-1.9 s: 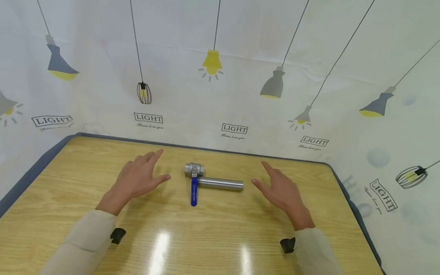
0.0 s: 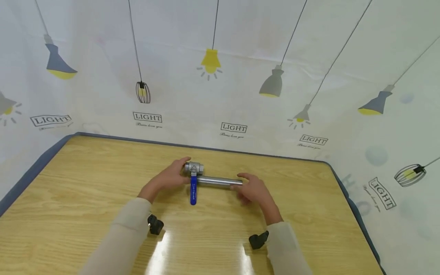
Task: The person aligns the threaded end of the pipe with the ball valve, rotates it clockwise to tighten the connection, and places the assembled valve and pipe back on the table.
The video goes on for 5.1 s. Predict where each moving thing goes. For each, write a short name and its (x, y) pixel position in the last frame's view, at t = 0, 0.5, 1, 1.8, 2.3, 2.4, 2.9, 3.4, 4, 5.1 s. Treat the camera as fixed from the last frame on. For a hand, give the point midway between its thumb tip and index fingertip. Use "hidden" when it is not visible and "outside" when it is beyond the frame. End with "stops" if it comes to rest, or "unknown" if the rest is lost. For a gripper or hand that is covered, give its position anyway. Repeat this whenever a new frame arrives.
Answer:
metal ball valve with blue handle: (194, 171) (194, 172) (194, 171) (193, 174) (190, 176) (190, 176) (190, 177) stops
left hand: (193, 167) (194, 165) (194, 166) (193, 168) (192, 171) (191, 171) (192, 171) (191, 173) stops

